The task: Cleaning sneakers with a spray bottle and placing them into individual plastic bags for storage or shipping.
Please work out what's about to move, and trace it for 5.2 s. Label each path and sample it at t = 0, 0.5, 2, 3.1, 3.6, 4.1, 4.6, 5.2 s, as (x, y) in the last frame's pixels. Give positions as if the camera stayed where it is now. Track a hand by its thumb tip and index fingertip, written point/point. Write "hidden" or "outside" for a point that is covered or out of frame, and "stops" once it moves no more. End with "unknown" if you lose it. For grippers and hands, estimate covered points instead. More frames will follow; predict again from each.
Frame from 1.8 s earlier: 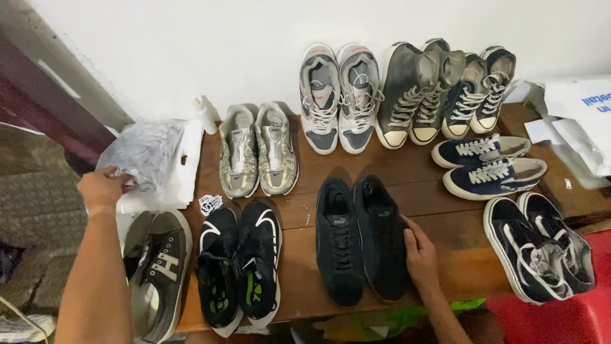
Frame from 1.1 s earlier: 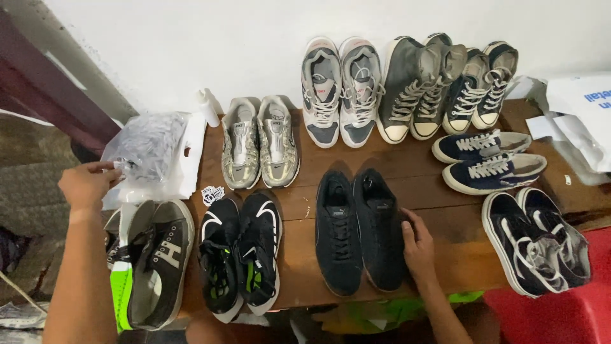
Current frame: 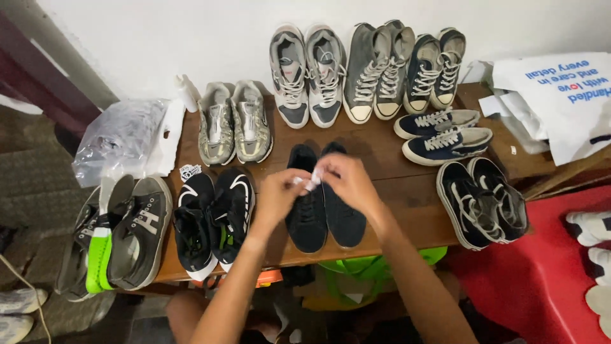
small white spray bottle: (187, 94) (187, 94) (187, 94) (187, 94) (187, 94) (187, 94) (187, 94) (183, 82)
small white silica gel packet: (299, 181) (282, 173) hidden hidden hidden (300, 165) stops
small white silica gel packet: (314, 180) (299, 158) (330, 159) hidden hidden (334, 164) stops
left hand: (306, 183)/(311, 174) (279, 172)/(275, 168) (298, 160)/(304, 160) (299, 162)/(305, 165) (299, 165)/(305, 165) (266, 152)/(273, 148) (187, 104)/(185, 93) (185, 89)/(181, 76)
right hand: (316, 175)/(314, 170) (307, 149)/(303, 141) (343, 145)/(332, 144) (334, 162)/(335, 164) (335, 163)/(332, 167) (355, 143)/(351, 140) (367, 170)/(364, 164) (367, 171)/(363, 166)

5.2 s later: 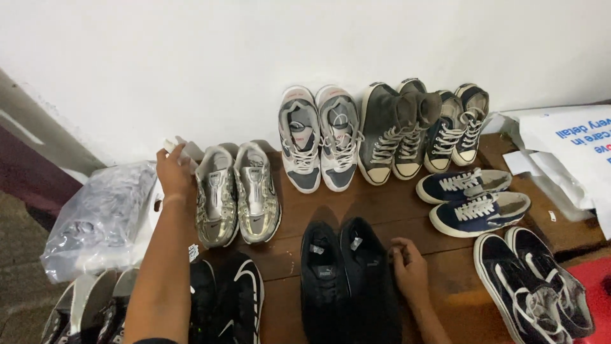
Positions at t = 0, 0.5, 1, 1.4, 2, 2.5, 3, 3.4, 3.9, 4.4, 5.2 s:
small white spray bottle: (181, 151) (217, 186) (349, 283) (386, 293) (395, 293) (369, 254) (421, 259) (322, 291) (150, 190) (175, 163) (182, 164)
left hand: (183, 159)/(180, 144) (230, 193)/(194, 197) (346, 282)/(334, 291) outside/(318, 314) (359, 338)/(321, 300) (359, 343)/(322, 303) (352, 332)/(320, 299) (336, 300)/(311, 260) (171, 193)/(153, 191) (183, 171)/(176, 170) (163, 186)/(161, 179)
right hand: (396, 250)/(391, 243) (399, 246)/(399, 236) (343, 294)/(355, 242) (379, 267)/(368, 227) (387, 258)/(367, 232) (356, 261)/(347, 222) (411, 253)/(405, 217) (324, 288)/(329, 233) (397, 257)/(404, 243) stops

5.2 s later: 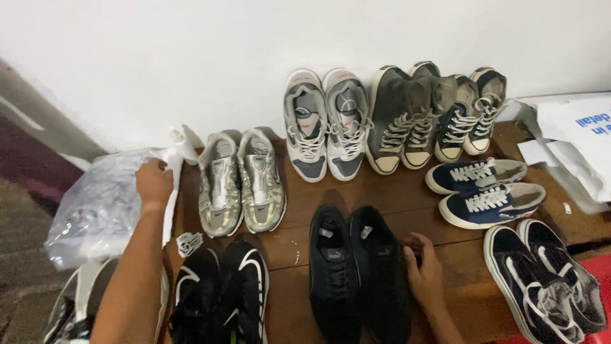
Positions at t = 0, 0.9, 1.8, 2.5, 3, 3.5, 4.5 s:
white printed plastic bag: hidden hidden hidden hidden (166, 191) (166, 185) (150, 180)
left hand: (166, 171)/(165, 165) (158, 215)/(152, 228) (147, 223)/(148, 231) (147, 224)/(144, 223) (138, 218)/(128, 195) (141, 202)/(140, 170) (145, 191)/(143, 176)
right hand: (408, 248)/(410, 235) (409, 250)/(410, 237) (410, 248)/(410, 235) (201, 232)/(189, 215) (157, 217)/(157, 211) (154, 220)/(160, 197) (146, 204)/(131, 180)

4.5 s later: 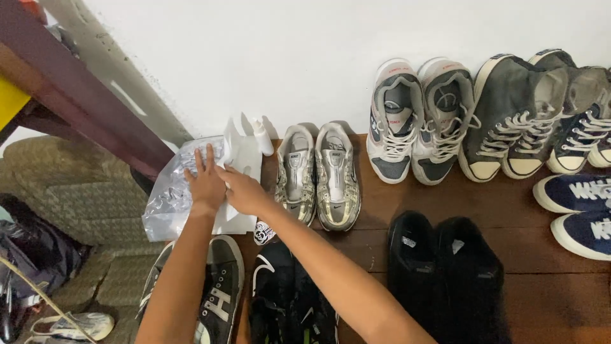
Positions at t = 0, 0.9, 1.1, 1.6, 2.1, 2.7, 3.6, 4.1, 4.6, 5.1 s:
white printed plastic bag: (232, 167) (239, 182) (245, 176) (295, 167) (366, 185) (378, 188) (377, 190) (323, 288) (317, 295) (329, 305)
left hand: (222, 176)/(221, 162) (223, 177)/(227, 166) (224, 176)/(228, 165) (224, 179)/(226, 165) (237, 186)/(251, 165) (236, 181)/(234, 168) (266, 183)/(256, 182) (220, 274)/(189, 257) (428, 296)/(410, 266) (356, 292)/(359, 278)
right hand: (228, 189)/(216, 165) (251, 174)/(235, 143) (265, 173)/(245, 140) (356, 157)/(320, 100) (433, 177)/(395, 110) (442, 192)/(401, 128) (549, 216)/(522, 164) (441, 300)/(452, 271) (422, 306)/(427, 296) (444, 335)/(455, 310)

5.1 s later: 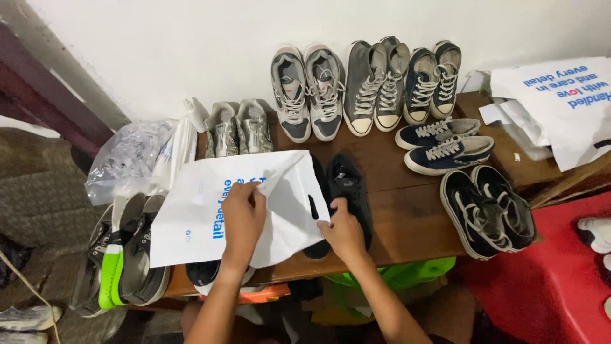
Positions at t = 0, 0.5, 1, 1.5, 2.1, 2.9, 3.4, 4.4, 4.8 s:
pair of black suede sneakers: (341, 198) (341, 198) (341, 198) (341, 198) (332, 207) (385, 206) (406, 194) (373, 220) (367, 227)
white printed plastic bag: (239, 208) (234, 216) (219, 152) (198, 204) (198, 201) (224, 198) (247, 196) (279, 185) (290, 182)
left hand: (253, 191)/(258, 185) (273, 190)/(275, 181) (135, 96)/(176, 78) (231, 168)/(241, 161) (250, 167)/(255, 160) (303, 166)/(304, 160) (328, 174)/(327, 168) (366, 204)/(368, 192) (306, 259)/(298, 252)
right hand: (323, 223)/(332, 208) (291, 197)/(290, 194) (281, 139)/(273, 129) (293, 161)/(289, 159) (327, 176)/(323, 177) (416, 203)/(407, 189) (443, 191)/(422, 175) (370, 213)/(375, 215) (380, 194)/(379, 196)

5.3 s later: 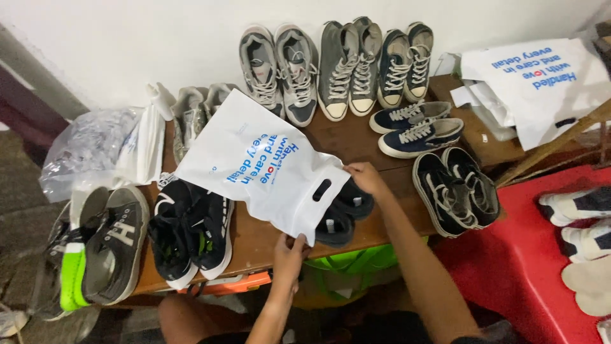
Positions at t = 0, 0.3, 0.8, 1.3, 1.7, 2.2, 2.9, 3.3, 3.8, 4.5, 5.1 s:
pair of black suede sneakers: (341, 212) (324, 233) (316, 237) (319, 235) (322, 225) (327, 233) (335, 221) (345, 204) (343, 182) (340, 146) hidden
white printed plastic bag: (263, 167) (272, 166) (274, 169) (274, 169) (257, 178) (252, 178) (253, 178) (263, 178) (260, 178) (286, 173) (281, 146)
left hand: (302, 234)/(301, 227) (288, 254)/(262, 223) (279, 253)/(278, 255) (283, 255)/(281, 243) (297, 269)/(297, 259) (348, 198)/(344, 189) (354, 177)/(354, 182) (337, 177)/(334, 180) (313, 240)/(321, 240) (335, 191)/(356, 188) (321, 164)/(344, 140)
right hand: (344, 166)/(340, 175) (351, 189)/(351, 202) (330, 268)/(314, 249) (326, 260)/(320, 241) (326, 241)/(317, 236) (330, 250)/(325, 226) (326, 239)/(317, 221) (369, 199)/(361, 198) (340, 174)/(349, 187) (333, 90)/(351, 101) (283, 3)/(293, 27)

